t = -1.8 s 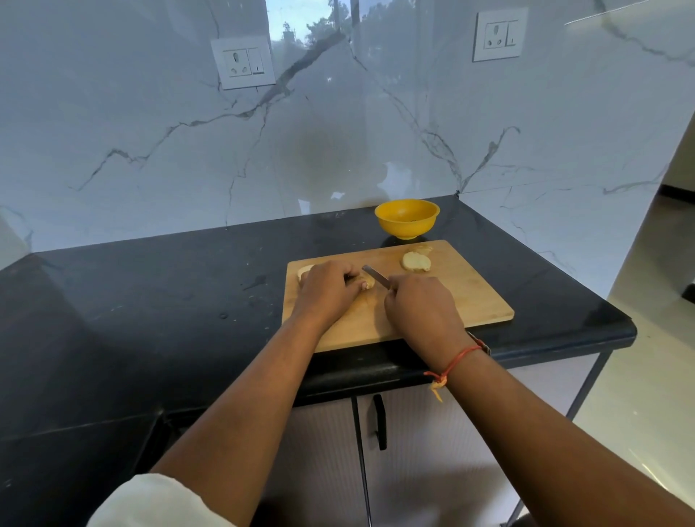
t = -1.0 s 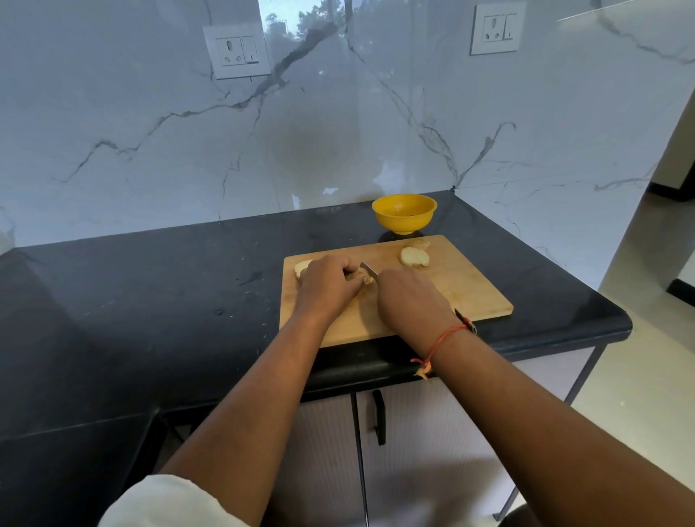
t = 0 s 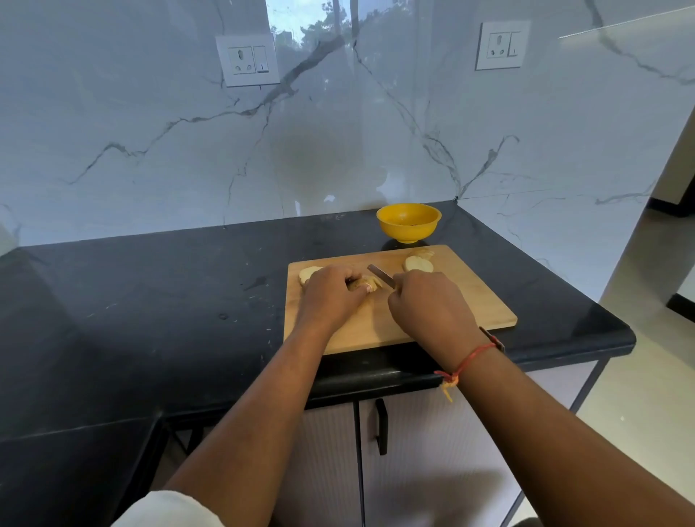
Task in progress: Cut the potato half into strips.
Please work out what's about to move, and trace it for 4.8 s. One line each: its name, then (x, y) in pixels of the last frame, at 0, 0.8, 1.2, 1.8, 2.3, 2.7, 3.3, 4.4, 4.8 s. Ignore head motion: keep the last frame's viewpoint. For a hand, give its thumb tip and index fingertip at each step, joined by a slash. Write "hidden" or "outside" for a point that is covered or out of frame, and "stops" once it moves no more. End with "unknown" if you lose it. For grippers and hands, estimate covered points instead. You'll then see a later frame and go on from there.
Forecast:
small knife with yellow handle: (384, 278) (374, 281) (384, 296) (383, 283) (377, 278) (373, 279) (370, 286) (382, 283) (370, 280)
right hand: (395, 283)/(394, 288) (385, 288)/(385, 294) (396, 315)/(394, 313) (394, 287)/(393, 294) (383, 282)/(387, 286) (383, 283)/(383, 288) (383, 293)/(382, 303) (393, 289)/(387, 295) (378, 283)/(378, 293)

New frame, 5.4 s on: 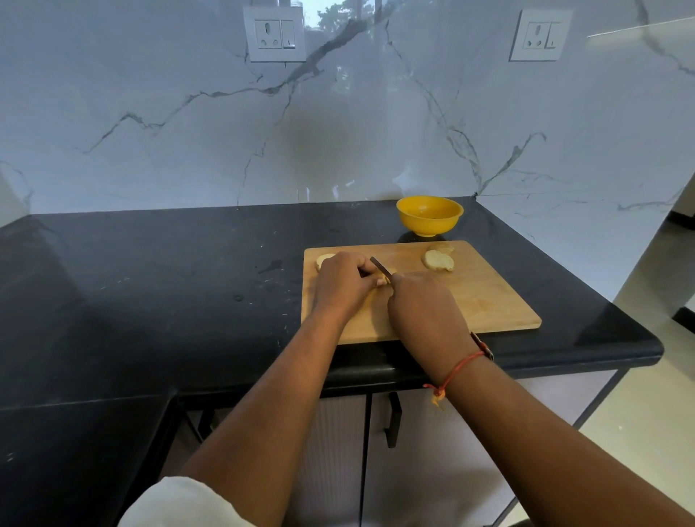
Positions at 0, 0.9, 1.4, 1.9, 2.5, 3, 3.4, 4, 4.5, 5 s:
small knife with yellow handle: (384, 272) (401, 293) (390, 276) (389, 276) (381, 275) (393, 295) (394, 281) (384, 281) (377, 277) (390, 290)
left hand: (383, 277)/(383, 274) (382, 277)/(379, 271) (380, 277)/(380, 273) (379, 276)/(379, 273) (375, 277)/(377, 274) (375, 277)/(375, 274) (372, 276)/(374, 271) (369, 275)/(372, 274) stops
right hand: (398, 282)/(393, 284) (421, 319)/(403, 295) (402, 283)/(396, 286) (399, 284)/(392, 282) (393, 283)/(389, 288) (405, 307)/(398, 309) (410, 293)/(400, 292) (393, 290)/(389, 297) (388, 287)/(387, 294) (412, 308)/(398, 306)

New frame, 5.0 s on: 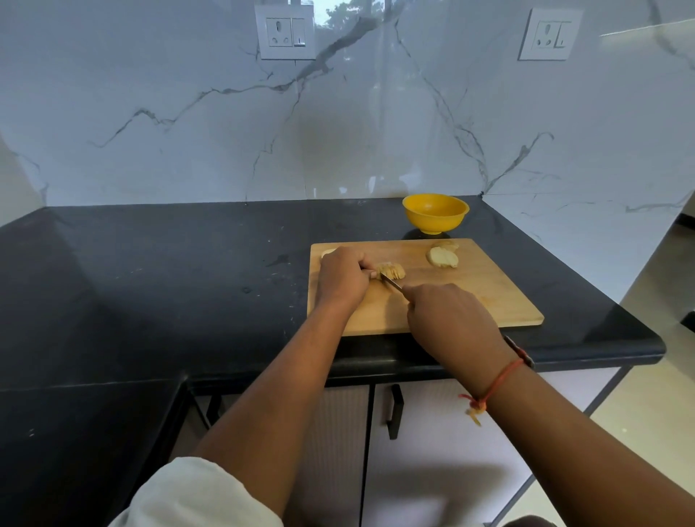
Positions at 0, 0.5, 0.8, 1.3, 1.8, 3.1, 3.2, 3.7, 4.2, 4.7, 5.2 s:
small knife with yellow handle: (394, 285) (419, 248) (420, 253) (436, 242) (450, 238) (412, 252) (411, 254) (399, 263) (394, 268) (389, 264) (391, 271)
brown-skinned potato piece: (390, 271) (394, 269) (399, 268) (415, 261) (441, 249) (430, 253) stops
thick pale potato piece: (326, 254) (326, 254) (326, 254) (326, 254) (326, 254) (368, 267) stops
left hand: (369, 269)/(375, 271) (393, 274)/(385, 254) (403, 277)/(401, 256) (414, 262)/(413, 255) (440, 254)/(445, 247) (386, 277)/(367, 247) stops
right hand: (416, 303)/(402, 300) (424, 259)/(420, 249) (422, 259)/(419, 254) (438, 254)/(437, 245) (449, 253)/(445, 248) (416, 259)/(413, 260) (415, 260)/(411, 262) (407, 267)/(400, 264) (404, 276)/(397, 274) (397, 275)/(394, 269) (404, 284)/(399, 283)

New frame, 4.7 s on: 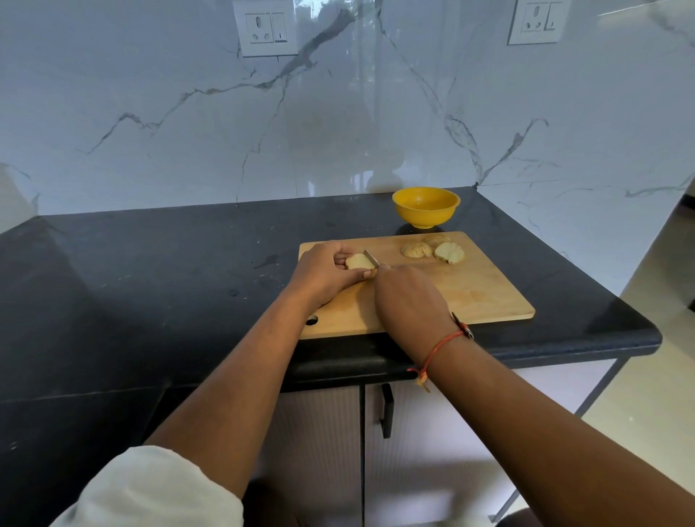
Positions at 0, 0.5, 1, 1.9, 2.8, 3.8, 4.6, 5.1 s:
small knife with yellow handle: (375, 262) (377, 269) (397, 274) (365, 258) (391, 286) (361, 260) (380, 287) (361, 254)
right hand: (382, 273)/(380, 266) (390, 282)/(386, 281) (407, 282)/(401, 283) (375, 261)/(376, 265) (407, 296)/(400, 293) (368, 261)/(372, 266) (396, 307)/(380, 289) (373, 262)/(367, 259)

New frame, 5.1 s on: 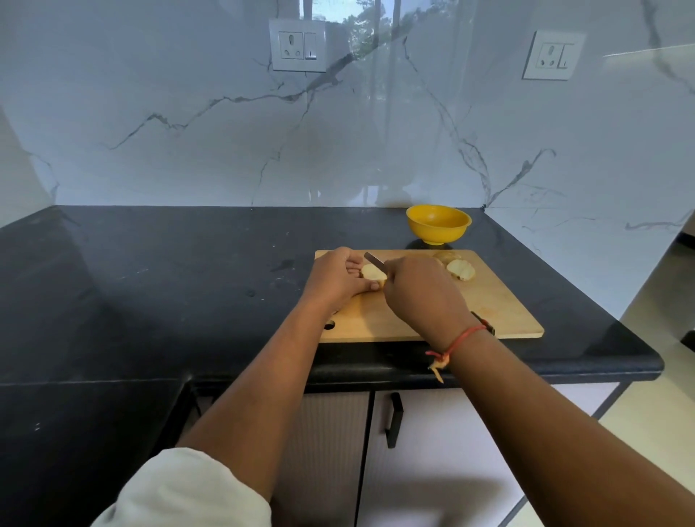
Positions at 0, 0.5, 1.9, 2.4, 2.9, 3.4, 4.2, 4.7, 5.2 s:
small knife with yellow handle: (379, 264) (372, 265) (383, 275) (377, 277) (375, 276) (372, 276) (369, 273) (370, 272) (377, 275)
right hand: (392, 272)/(384, 269) (381, 270)/(381, 271) (400, 288)/(385, 267) (387, 293)/(380, 274) (386, 289)/(378, 271) (382, 290)/(376, 278) (378, 284)/(376, 282) (380, 277)/(376, 277) (385, 285)/(373, 269)

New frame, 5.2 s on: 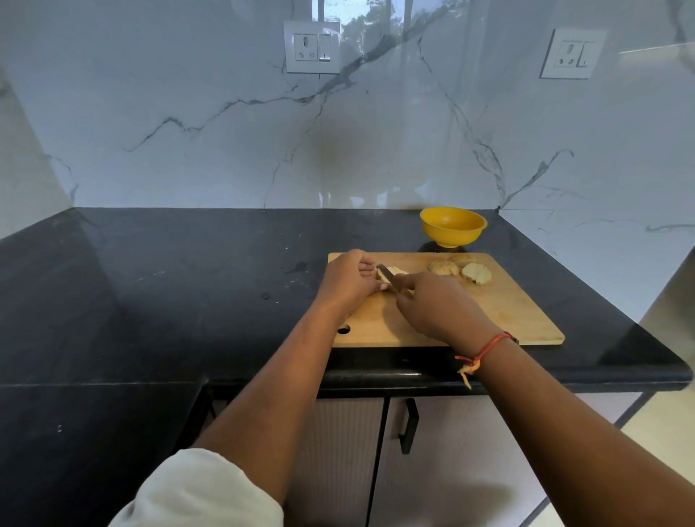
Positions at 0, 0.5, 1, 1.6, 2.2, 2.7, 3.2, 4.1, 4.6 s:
small knife with yellow handle: (392, 279) (407, 281) (425, 274) (421, 274) (422, 273) (421, 275) (410, 282) (388, 297) (385, 295)
thin potato slice: hidden hidden (389, 288) (375, 301) (376, 296) (374, 298) (378, 295) (380, 302) (380, 304)
left hand: (386, 286)/(374, 263) (391, 291)/(379, 267) (389, 295)/(388, 284) (372, 304)/(384, 298) (381, 288)/(382, 288) (372, 296)/(381, 286) (383, 300)/(375, 285) (381, 301)/(376, 287) (381, 300)/(379, 291)
right hand: (401, 289)/(388, 272) (415, 289)/(411, 272) (428, 285)/(418, 286) (423, 286)/(413, 278) (421, 284)/(414, 277) (421, 285)/(413, 285) (412, 290)/(404, 281) (391, 307)/(389, 306) (391, 313)/(389, 313)

